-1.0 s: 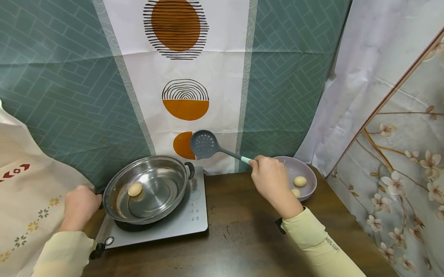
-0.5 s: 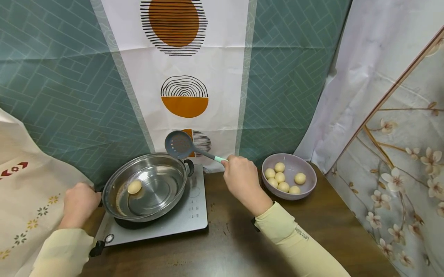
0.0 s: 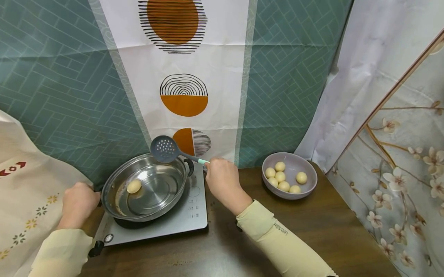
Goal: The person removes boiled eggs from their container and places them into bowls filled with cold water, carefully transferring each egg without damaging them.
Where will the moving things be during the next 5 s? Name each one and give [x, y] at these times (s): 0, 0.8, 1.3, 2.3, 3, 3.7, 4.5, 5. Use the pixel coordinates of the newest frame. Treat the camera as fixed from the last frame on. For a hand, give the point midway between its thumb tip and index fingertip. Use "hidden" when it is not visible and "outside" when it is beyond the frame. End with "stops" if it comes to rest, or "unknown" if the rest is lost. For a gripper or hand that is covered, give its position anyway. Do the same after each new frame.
gray slotted spoon with mint handle: [180, 153] [169, 171] [158, 183] [157, 201] [156, 199] [167, 186] [185, 175] [212, 162]
pale boiled egg: [134, 186] [134, 186] [128, 196] [131, 212] [132, 206] [152, 187] [170, 175] [200, 160]
right hand: [206, 169] [188, 184] [182, 193] [184, 203] [191, 202] [200, 192] [218, 183] [247, 174]

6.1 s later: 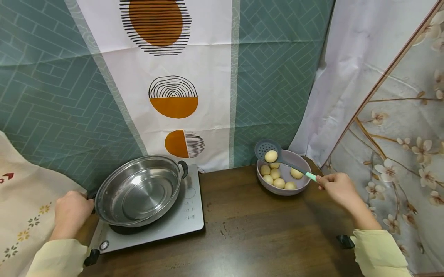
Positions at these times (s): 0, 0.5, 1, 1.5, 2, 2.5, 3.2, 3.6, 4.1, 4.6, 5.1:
gray slotted spoon with mint handle: [283, 160] [299, 165] [303, 170] [304, 170] [306, 168] [307, 166] [308, 163] [293, 163] [257, 170] [247, 180] [247, 181]
pale boiled egg: [271, 156] [285, 160] [284, 164] [283, 166] [284, 166] [286, 175] stops
right hand: [315, 181] [329, 187] [334, 187] [335, 189] [339, 190] [341, 187] [341, 186] [326, 183] [287, 192] [268, 203] [258, 209]

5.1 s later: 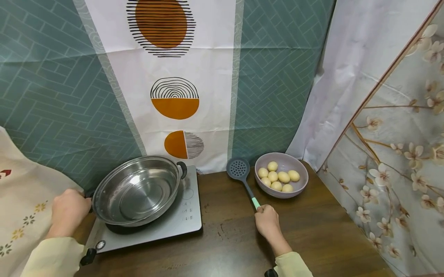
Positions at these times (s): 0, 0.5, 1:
right hand: [256, 211] [245, 219] [245, 221]

